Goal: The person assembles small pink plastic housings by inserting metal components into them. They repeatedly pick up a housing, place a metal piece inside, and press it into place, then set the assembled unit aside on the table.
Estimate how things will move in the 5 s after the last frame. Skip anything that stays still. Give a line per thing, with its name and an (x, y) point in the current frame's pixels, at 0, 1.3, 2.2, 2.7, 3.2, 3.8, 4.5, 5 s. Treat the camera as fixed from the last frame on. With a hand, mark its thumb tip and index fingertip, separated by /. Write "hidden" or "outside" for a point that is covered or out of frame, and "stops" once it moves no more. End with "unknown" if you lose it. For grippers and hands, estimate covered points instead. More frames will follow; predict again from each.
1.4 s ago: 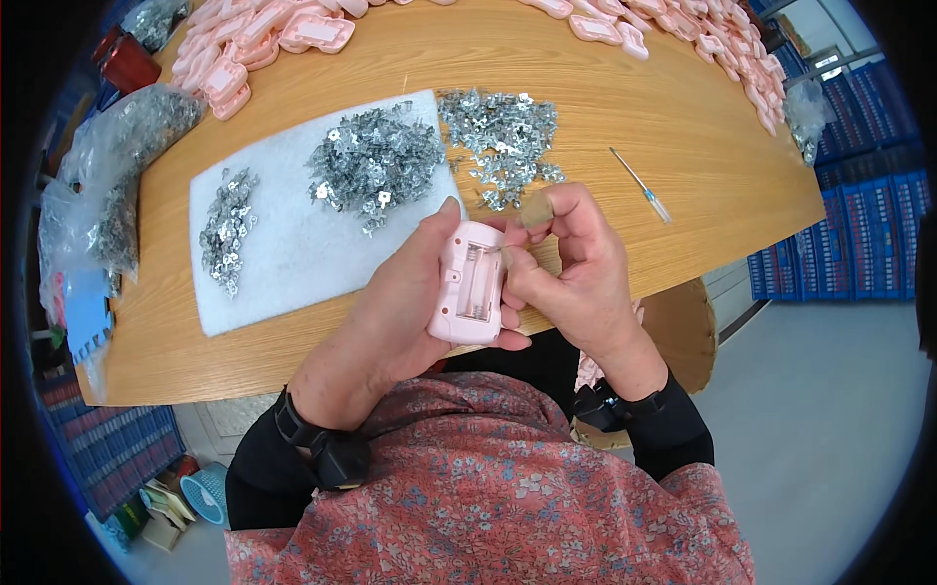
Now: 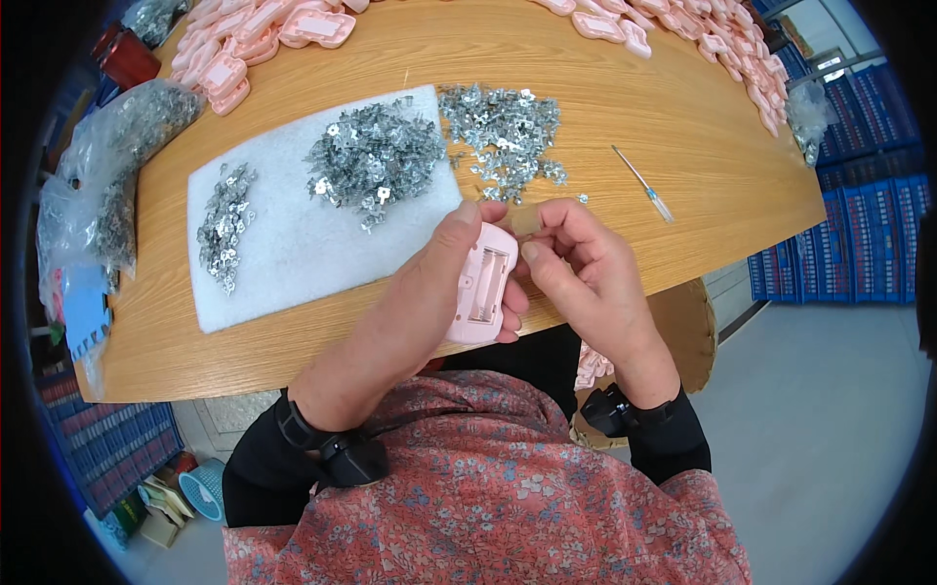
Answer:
pink plastic housing: (482, 284) (479, 288) (487, 289) (496, 302) (422, 287) (425, 301) (470, 308) (482, 328)
left hand: (461, 204)/(507, 223) (470, 208)/(510, 228) (474, 215)/(511, 234) (487, 283)/(502, 257) (421, 232)/(478, 255) (430, 256)/(484, 268) (444, 248)/(506, 281) (475, 316)/(496, 318)
right hand: (524, 247)/(524, 232) (509, 269)/(514, 240) (525, 244)/(514, 218) (518, 252)/(511, 224) (482, 271)/(477, 238) (497, 268)/(487, 256) (522, 294)/(497, 262) (529, 316)/(514, 282)

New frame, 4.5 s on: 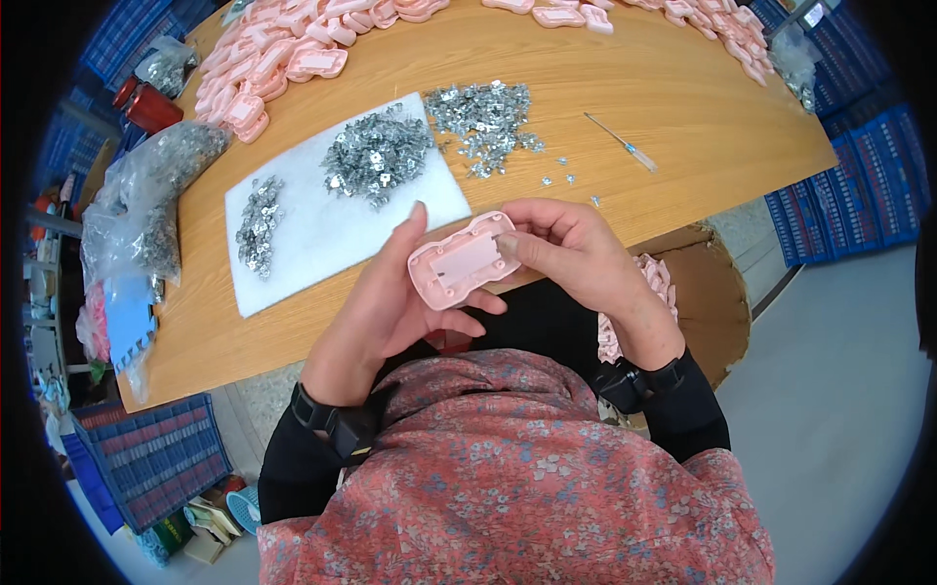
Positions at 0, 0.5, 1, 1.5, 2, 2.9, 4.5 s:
pink plastic housing: (464, 260) (478, 277) (479, 274) (484, 266) (491, 274) (589, 285) hidden
pink plastic housing: (316, 63) (316, 63) (316, 63) (316, 63) (316, 63) (316, 63) (378, 100)
left hand: (433, 210)/(497, 237) (466, 262)/(491, 269) (478, 265)/(495, 266) (482, 260)/(499, 260) (497, 267)/(507, 269) (488, 260)/(499, 247) (381, 98)/(394, 87)
right hand: (504, 237)/(483, 219) (516, 260)/(502, 235) (515, 253)/(498, 239) (526, 246)/(505, 228) (516, 247)/(504, 239) (631, 268)/(618, 256) (569, 162)/(562, 147)

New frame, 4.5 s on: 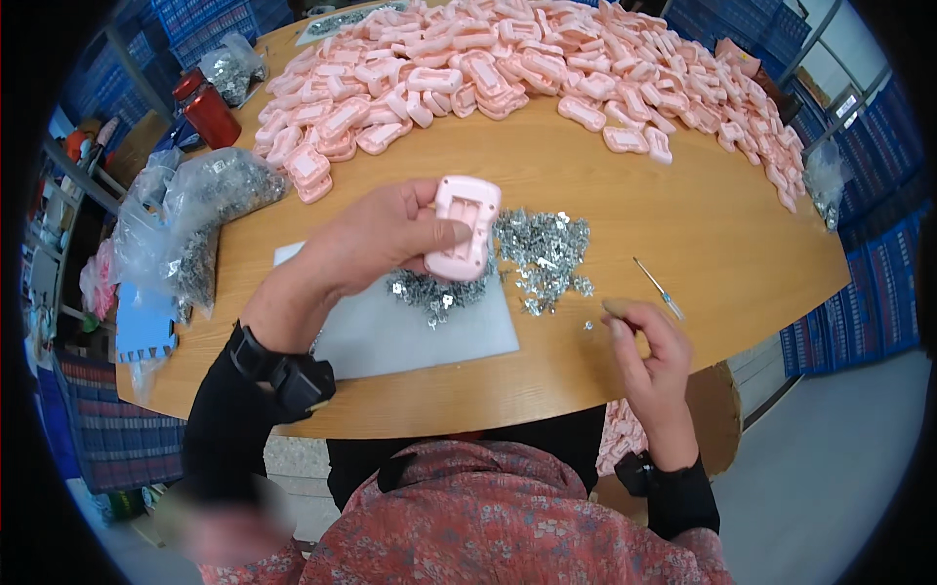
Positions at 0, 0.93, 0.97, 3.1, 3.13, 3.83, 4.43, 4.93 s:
pink plastic housing: (463, 228) (439, 381) (439, 381) (517, 290) (518, 296) (503, 347) stops
small metal contact: hidden hidden hidden (563, 318) (565, 318) (518, 324) (522, 324) (512, 324)
left hand: (468, 230)/(476, 211) (436, 381)/(460, 333) (436, 383)/(460, 333) (539, 291)/(542, 272) (540, 289)/(543, 276) (489, 296)/(530, 321) (498, 301)/(532, 323) (490, 299)/(530, 328)
right hand: (618, 323)/(614, 307) (609, 338)/(615, 324) (598, 334)/(604, 320) (569, 323)/(579, 307) (570, 324)/(580, 308) (535, 331)/(539, 319) (536, 331)/(539, 315) (534, 337)/(537, 324)

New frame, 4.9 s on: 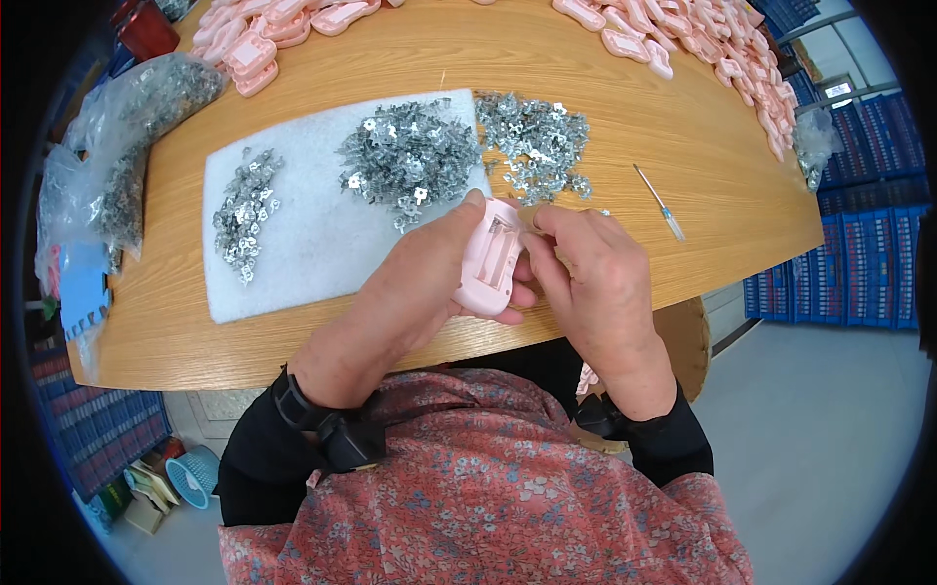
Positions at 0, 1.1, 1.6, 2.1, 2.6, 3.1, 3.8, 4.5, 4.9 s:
pink plastic housing: (490, 257) (491, 266) (492, 269) (503, 274) (510, 301) (431, 259) (475, 253) (450, 323) (452, 303)
small metal contact: (505, 227) (507, 232) (516, 244) hidden hidden hidden hidden hidden hidden
left hand: (475, 195)/(521, 234) (477, 204)/(524, 226) (477, 206)/(523, 230) (493, 208)/(534, 225) (496, 266)/(520, 245) (448, 212)/(492, 228) (475, 234)/(493, 216) (464, 297)/(491, 297) (452, 249)/(488, 260)
right hand: (532, 245)/(538, 228) (529, 247)/(542, 237) (533, 259)/(541, 249) (535, 256)/(535, 226) (535, 260)/(539, 225) (518, 268)/(517, 240) (483, 320)/(516, 269) (611, 251)/(622, 237) (591, 263)/(591, 241)

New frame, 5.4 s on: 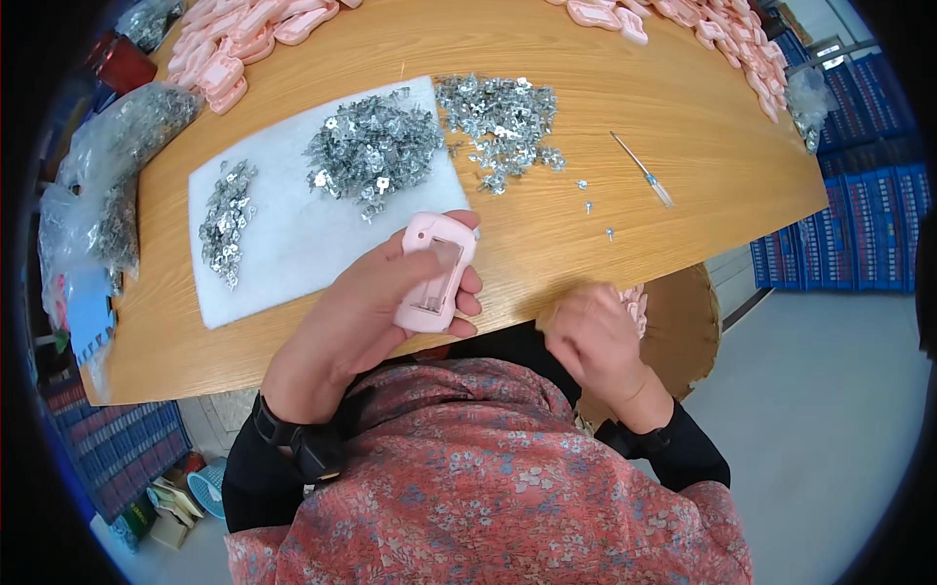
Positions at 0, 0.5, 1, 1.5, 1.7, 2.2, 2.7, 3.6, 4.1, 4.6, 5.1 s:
pink plastic housing: (435, 272) (446, 242) (453, 241) (455, 260) (455, 270) (463, 272) (467, 275) (471, 278) (482, 289) (478, 292) (425, 293)
small metal contact: (516, 231) (480, 250) (487, 264) (499, 255) (488, 242) (480, 246) (483, 249) (487, 252) hidden hidden hidden
left hand: (446, 241)/(475, 226) (483, 253)/(476, 189) (486, 276)/(482, 203) (473, 238)/(486, 220) (432, 205)/(489, 226) (447, 212)/(495, 227) (449, 216)/(494, 223) (458, 219)/(496, 226) (460, 241)/(482, 227) (467, 256)/(484, 241) (430, 248)/(482, 260)
right hand: (546, 334)/(546, 318) (504, 275)/(505, 267) (500, 272)/(508, 242) (510, 255)/(526, 236) (499, 241)/(516, 228) (497, 249)/(511, 233) (502, 249)/(515, 232) (506, 260)/(509, 239) (510, 244)/(506, 214) (509, 250)/(510, 208) (475, 261)/(482, 217)

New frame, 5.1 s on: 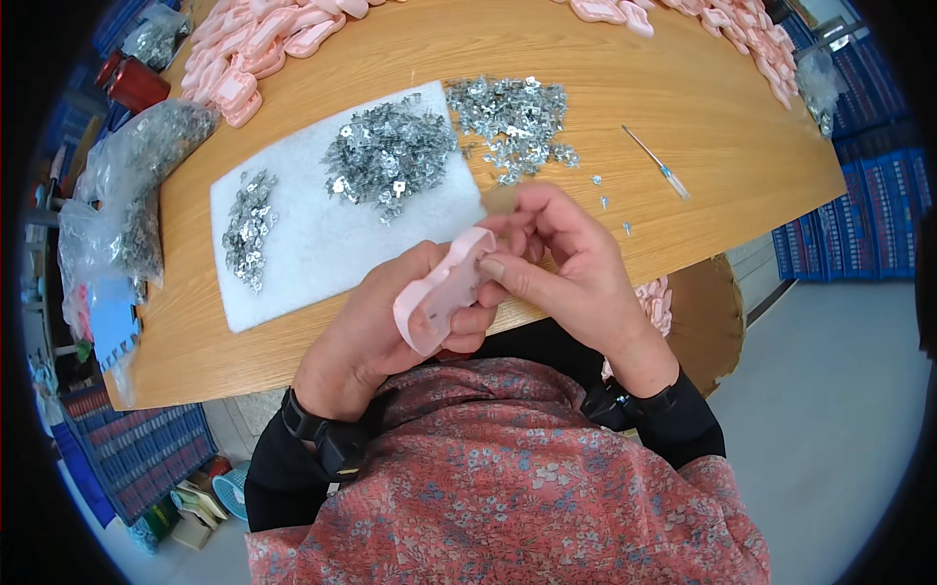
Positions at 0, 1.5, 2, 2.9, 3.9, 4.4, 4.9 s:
pink plastic housing: (444, 291) (304, 327) (294, 318) (304, 268) (340, 268) (360, 284) (369, 282)
metal spring contact: hidden hidden hidden (324, 241) (358, 223) (351, 249) (368, 248)
left hand: (448, 247)/(498, 257) (290, 311)/(313, 254) (289, 294)/(307, 249) (315, 244)/(321, 205) (326, 230)/(362, 207) (323, 224)/(383, 243) (326, 225)/(394, 226)
right hand: (491, 259)/(497, 215) (351, 211)/(325, 199) (350, 210)/(327, 208) (330, 229)/(323, 206) (358, 210)/(349, 183) (358, 244)/(348, 211) (350, 225)/(341, 191)

